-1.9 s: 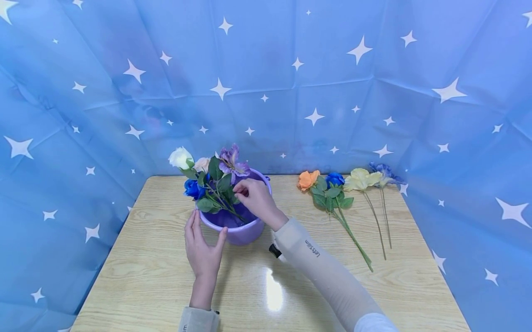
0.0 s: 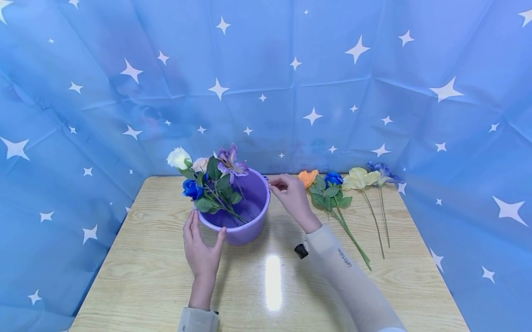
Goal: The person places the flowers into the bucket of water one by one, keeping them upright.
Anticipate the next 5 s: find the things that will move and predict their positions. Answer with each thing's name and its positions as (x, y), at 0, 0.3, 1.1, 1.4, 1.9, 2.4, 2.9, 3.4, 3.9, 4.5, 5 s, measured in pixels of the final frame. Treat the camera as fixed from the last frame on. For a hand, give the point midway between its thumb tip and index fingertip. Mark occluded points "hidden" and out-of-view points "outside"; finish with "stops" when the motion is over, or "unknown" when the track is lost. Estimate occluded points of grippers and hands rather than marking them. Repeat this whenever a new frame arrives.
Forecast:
orange rose: (309, 179) (309, 179) (309, 179) (309, 179) (309, 179) (307, 181) (305, 175) (302, 169) (297, 164) (288, 161) (277, 160)
right hand: (275, 184) (290, 184) (327, 191) (336, 199) (342, 215) (342, 217) (340, 214) (337, 209) (334, 206) (330, 202) (324, 199)

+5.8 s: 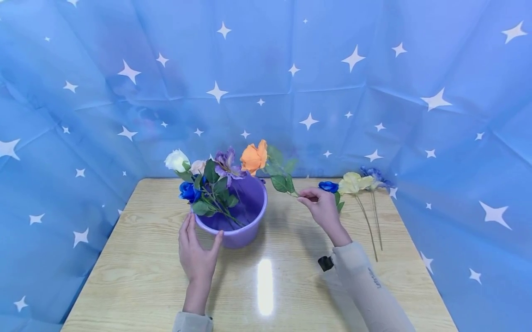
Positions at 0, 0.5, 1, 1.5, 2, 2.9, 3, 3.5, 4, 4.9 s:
orange rose: (256, 159) (245, 152) (231, 145) (217, 140) (195, 137) (168, 139) (165, 141) (149, 152) (130, 152) (147, 159)
right hand: (305, 196) (296, 191) (285, 184) (275, 179) (259, 176) (240, 173) (237, 174) (228, 176) (216, 176) (222, 184)

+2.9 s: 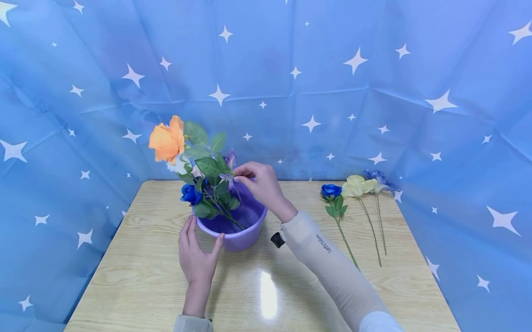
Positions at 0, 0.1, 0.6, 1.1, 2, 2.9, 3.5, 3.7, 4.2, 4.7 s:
orange rose: (170, 141) (166, 143) (151, 154) (133, 154) (149, 161) (175, 188) stops
right hand: (241, 175) (238, 176) (229, 179) (217, 179) (223, 187) (238, 193) (258, 187) (266, 185) (287, 186) (306, 190)

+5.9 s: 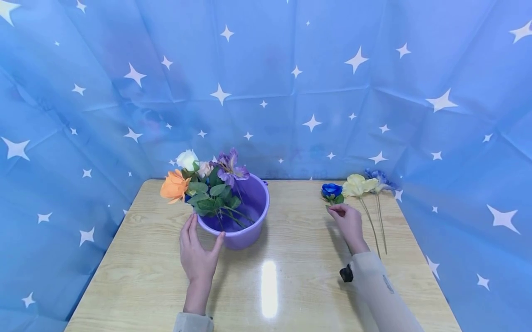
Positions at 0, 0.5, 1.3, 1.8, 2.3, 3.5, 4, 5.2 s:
blue rose: (332, 191) (332, 191) (332, 191) (331, 193) (323, 193) (313, 182) (309, 181) (296, 181)
right hand: (336, 209) (345, 216) (345, 223) (347, 230) (347, 231) (340, 220) (338, 219) (329, 216)

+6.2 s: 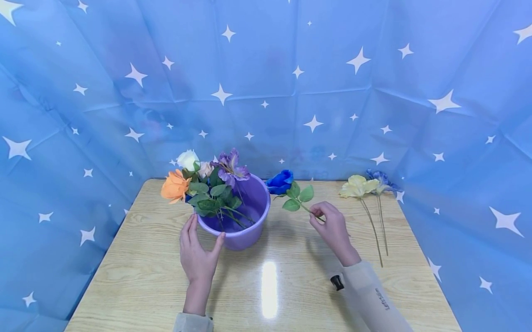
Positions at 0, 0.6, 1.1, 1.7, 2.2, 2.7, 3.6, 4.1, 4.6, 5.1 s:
blue rose: (281, 184) (265, 185) (247, 185) (226, 184) (213, 183) (198, 184) (173, 186) (157, 187) (141, 189) (135, 194)
right hand: (318, 214) (306, 212) (293, 208) (278, 202) (267, 199) (256, 197) (239, 194) (228, 193) (216, 195) (211, 198)

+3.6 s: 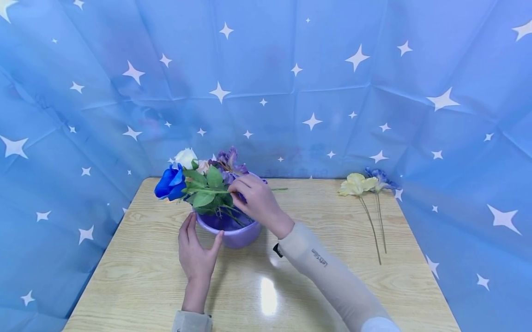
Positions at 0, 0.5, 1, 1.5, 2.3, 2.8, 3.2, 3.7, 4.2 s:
blue rose: (171, 184) (155, 185) (139, 188) (132, 193) (139, 189) (148, 188) (159, 183) (184, 164) (199, 155)
right hand: (238, 192) (226, 191) (214, 193) (209, 197) (212, 196) (216, 198) (220, 197) (231, 194) (236, 192)

